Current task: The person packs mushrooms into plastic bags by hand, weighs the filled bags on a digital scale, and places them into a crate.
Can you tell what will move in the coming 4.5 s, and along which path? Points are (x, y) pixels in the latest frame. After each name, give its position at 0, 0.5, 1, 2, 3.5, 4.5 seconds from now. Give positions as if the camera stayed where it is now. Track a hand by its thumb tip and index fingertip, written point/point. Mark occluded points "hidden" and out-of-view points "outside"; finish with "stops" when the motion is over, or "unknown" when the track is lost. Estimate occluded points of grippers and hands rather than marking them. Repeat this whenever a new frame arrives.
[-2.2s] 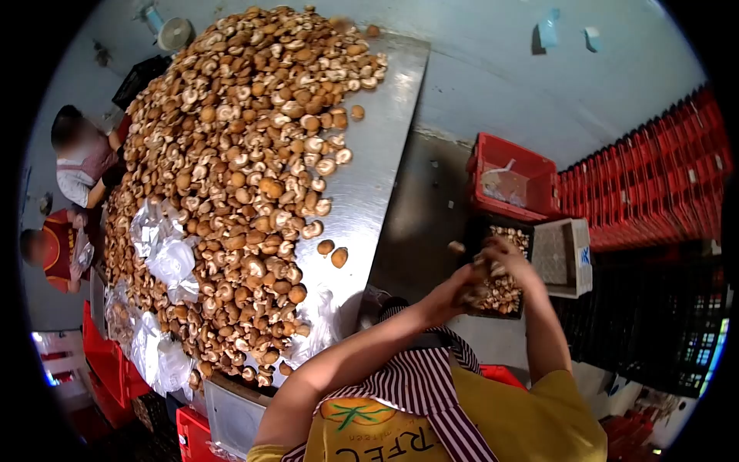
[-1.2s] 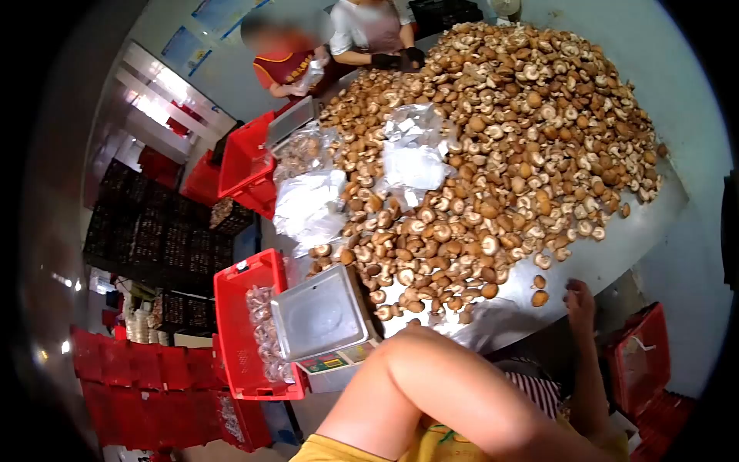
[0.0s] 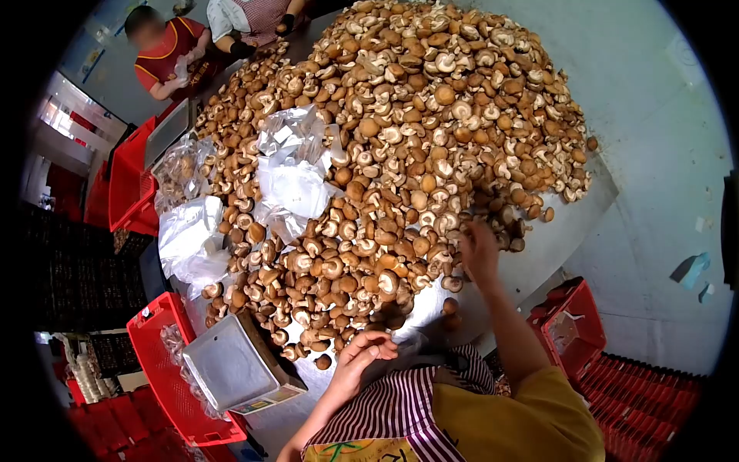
clear plastic bag for mushrooms: (412, 341) (412, 341) (412, 341) (387, 366) (372, 376) (367, 391)
round brown mushroom: (451, 321) (451, 321) (451, 321) (425, 321) hidden hidden
left hand: (376, 348)/(387, 337) (380, 364)/(390, 352) (350, 388)/(355, 381) (349, 383)/(348, 386) (304, 394)/(311, 397) (305, 401)/(309, 402)
right hand: (459, 241)/(470, 224) (482, 241)/(490, 227) (456, 282)/(461, 270) (421, 312)/(428, 304) (408, 366)/(407, 363) (395, 382)/(390, 387)

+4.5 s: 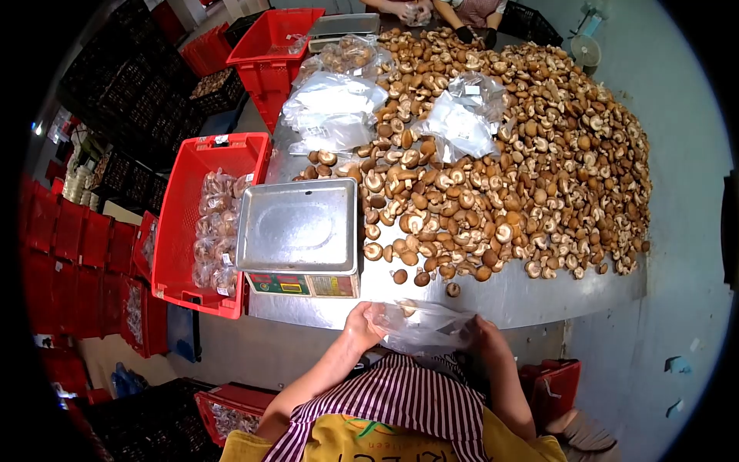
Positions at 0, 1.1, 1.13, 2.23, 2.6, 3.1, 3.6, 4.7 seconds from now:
clear plastic bag for mushrooms: (423, 326) (463, 279) (462, 277) (443, 274) (447, 273) (451, 271) stops
left hand: (370, 300)/(380, 302) (430, 234)/(437, 245) (422, 231)/(432, 242) (426, 212)/(425, 224) (434, 211)/(434, 225) (449, 211)/(447, 221) (448, 254)/(451, 239) (424, 257)/(430, 254)
right hand: (475, 317)/(464, 323) (527, 249)/(507, 241) (523, 244)/(503, 236) (484, 228)/(490, 234) (475, 225)/(480, 233) (477, 234)/(475, 233) (493, 251)/(482, 242) (517, 249)/(514, 237)

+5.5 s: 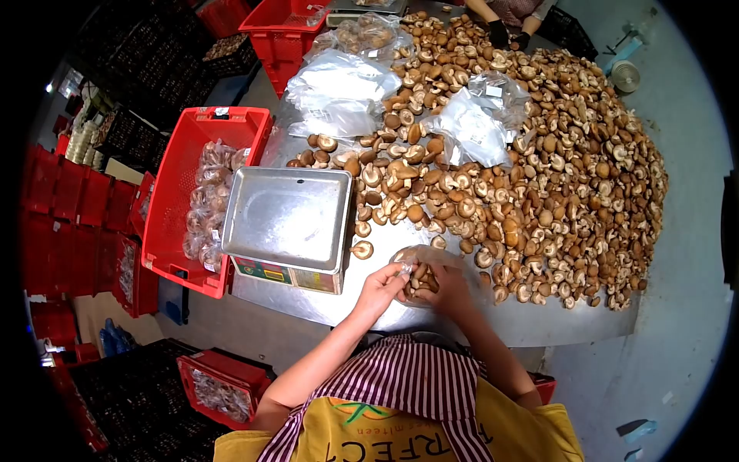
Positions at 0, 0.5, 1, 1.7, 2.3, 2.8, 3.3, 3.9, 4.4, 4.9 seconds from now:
clear plastic bag for mushrooms: (425, 277) (424, 279) (431, 282) (355, 247) (282, 215) stops
left hand: (406, 277)/(414, 268) (404, 276)/(411, 266) (410, 278)/(417, 266) (247, 244)/(265, 211) (166, 248)/(165, 237) (74, 369)/(80, 371) (162, 281)/(161, 266) (174, 259)/(176, 246) (176, 259)/(178, 245) (173, 272)/(173, 257)
right hand: (422, 296)/(431, 259) (441, 293)/(449, 264) (479, 277)/(495, 261) (412, 249)/(405, 243) (363, 242)/(367, 228) (308, 283)/(309, 271) (382, 191)/(447, 168) (395, 157)/(457, 138) (396, 156)/(459, 133) (383, 151)/(442, 129)

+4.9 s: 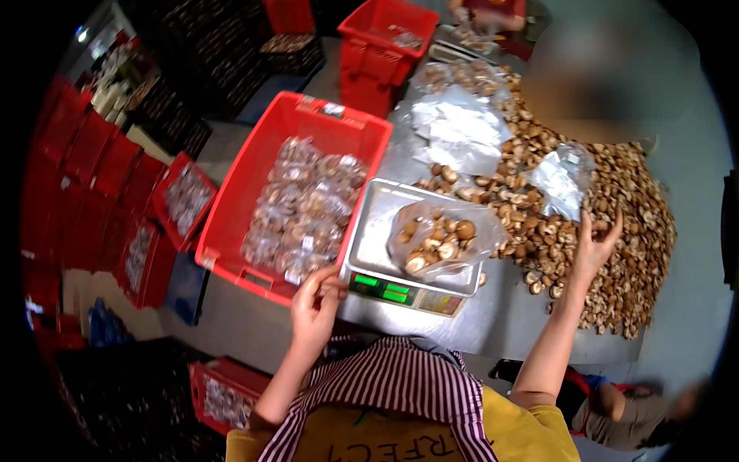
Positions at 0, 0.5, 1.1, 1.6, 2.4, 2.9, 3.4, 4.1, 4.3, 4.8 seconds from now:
clear plastic bag for mushrooms: (443, 240) (443, 240) (434, 243) (432, 239) (439, 245) (441, 237) (451, 231) (457, 238) (461, 236) (445, 240)
left hand: (333, 288)/(336, 269) (361, 261)/(354, 240) (395, 234)/(396, 245) (398, 248)/(394, 243) (390, 248)/(383, 233) (403, 217)/(407, 223) (409, 214)/(417, 215) (409, 229)/(417, 211) (415, 227)/(424, 209) (414, 244)/(422, 230)
right hand: (587, 213)/(617, 209) (450, 266)/(451, 264) (444, 257)/(449, 249) (430, 266)/(432, 251) (507, 260)/(521, 244) (494, 263)/(502, 257) (516, 237)/(504, 237) (516, 242)/(506, 240) (514, 240)/(509, 238) (467, 241)/(467, 229)

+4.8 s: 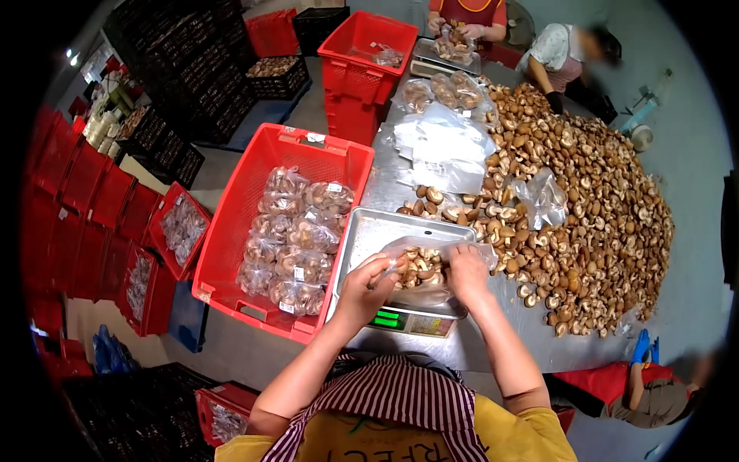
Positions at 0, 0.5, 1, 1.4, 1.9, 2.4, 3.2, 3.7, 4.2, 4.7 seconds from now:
brown mushroom with white underside: hidden hidden hidden hidden hidden hidden hidden (467, 278) (489, 303) (465, 273)
left hand: (393, 278)/(400, 264) (395, 283)/(396, 268) (394, 282)/(396, 276) (396, 290)/(398, 285) (383, 288)/(387, 286) (391, 283)/(395, 279) (435, 295)/(425, 281) (422, 284)/(407, 271) (399, 286)/(393, 273) (395, 274)/(388, 266)
right hand: (452, 265)/(451, 253) (445, 271)/(457, 256) (486, 280)/(504, 261) (419, 287)/(418, 280) (432, 280)/(431, 272) (462, 282)/(459, 272) (461, 288)/(460, 277) (476, 278)/(471, 268) (494, 301)/(491, 298) (474, 277)/(476, 262)

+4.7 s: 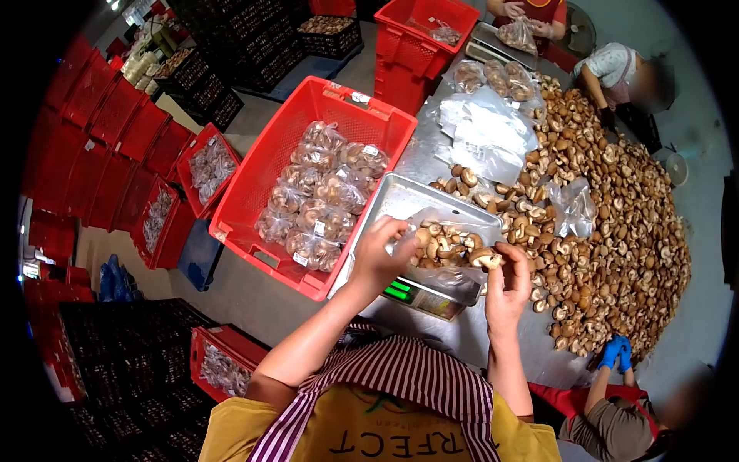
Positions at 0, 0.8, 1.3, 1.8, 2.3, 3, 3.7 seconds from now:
brown mushroom with white underside: (486, 259) (417, 317) (406, 288) (403, 285) (421, 286) (425, 233) hidden
left hand: (417, 243)/(411, 234) (395, 317)/(403, 306) (395, 291)/(405, 276) (395, 287)/(399, 272) (407, 281)/(413, 269) (412, 256)/(424, 231) (419, 242)/(415, 229)
right hand: (494, 265)/(499, 249) (427, 321)/(425, 312) (420, 296)/(421, 286) (417, 290)/(420, 286) (433, 287)/(437, 284) (481, 350)/(484, 349) (489, 267)/(513, 265)

